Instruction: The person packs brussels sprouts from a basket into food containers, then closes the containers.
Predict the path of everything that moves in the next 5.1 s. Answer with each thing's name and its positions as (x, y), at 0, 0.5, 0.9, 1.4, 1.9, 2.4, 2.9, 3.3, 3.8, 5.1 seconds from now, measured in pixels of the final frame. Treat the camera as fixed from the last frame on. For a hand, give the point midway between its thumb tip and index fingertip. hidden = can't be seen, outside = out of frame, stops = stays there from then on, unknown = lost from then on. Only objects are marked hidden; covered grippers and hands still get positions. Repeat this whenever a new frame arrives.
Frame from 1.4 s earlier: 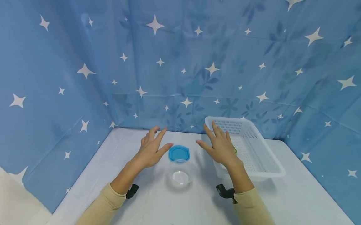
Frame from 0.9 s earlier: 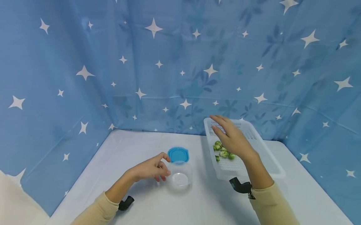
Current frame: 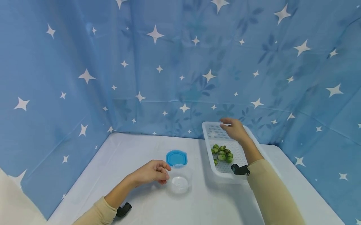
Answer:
green brussels sprout: (222, 148) (222, 148) (222, 148) (222, 148) (222, 149) (222, 148) (222, 148) (222, 148) (222, 148) (210, 127)
right hand: (224, 122) (224, 130) (223, 139) (224, 145) (226, 147) (227, 146) (227, 147) (228, 147) (227, 147) (215, 127)

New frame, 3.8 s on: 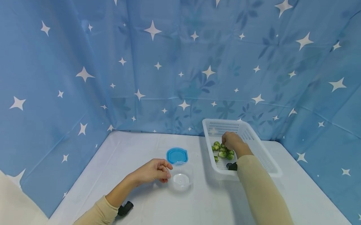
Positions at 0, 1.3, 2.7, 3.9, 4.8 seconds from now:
green brussels sprout: (223, 146) (210, 124) (190, 145) (181, 169) (177, 176)
right hand: (228, 144) (215, 124) (195, 144) (184, 170) (181, 177)

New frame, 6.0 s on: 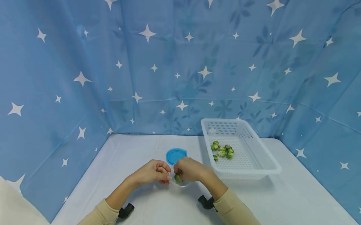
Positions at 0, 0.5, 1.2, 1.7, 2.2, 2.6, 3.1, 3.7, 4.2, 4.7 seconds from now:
right hand: (181, 180) (181, 179) (180, 179) (181, 172) (185, 157) (186, 147) (196, 130) (207, 125) (214, 124) (218, 125)

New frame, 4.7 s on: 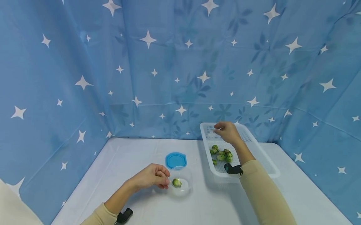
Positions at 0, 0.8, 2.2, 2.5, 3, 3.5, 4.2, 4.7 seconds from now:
right hand: (217, 129) (219, 136) (220, 155) (221, 156) (222, 158) (222, 159) (220, 155) (218, 149)

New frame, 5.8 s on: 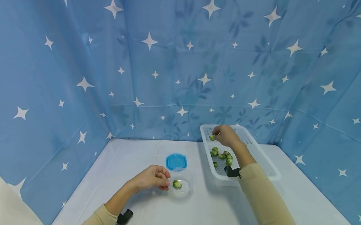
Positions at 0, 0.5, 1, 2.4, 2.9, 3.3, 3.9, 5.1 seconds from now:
green brussels sprout: (212, 137) (206, 135) (200, 136) (188, 148) (183, 160) (181, 169) (181, 175) (181, 180)
right hand: (215, 136) (210, 136) (204, 138) (190, 149) (184, 162) (183, 172) (183, 178) (184, 180)

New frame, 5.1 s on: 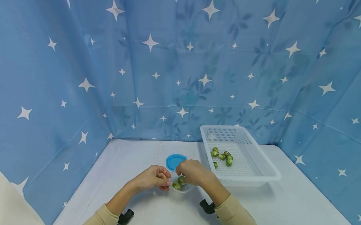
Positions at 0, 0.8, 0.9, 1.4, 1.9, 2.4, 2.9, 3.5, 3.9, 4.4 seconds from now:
right hand: (184, 180) (183, 173) (183, 171) (188, 157) (200, 142) (210, 137) (214, 135) (215, 140) (216, 146) (217, 150)

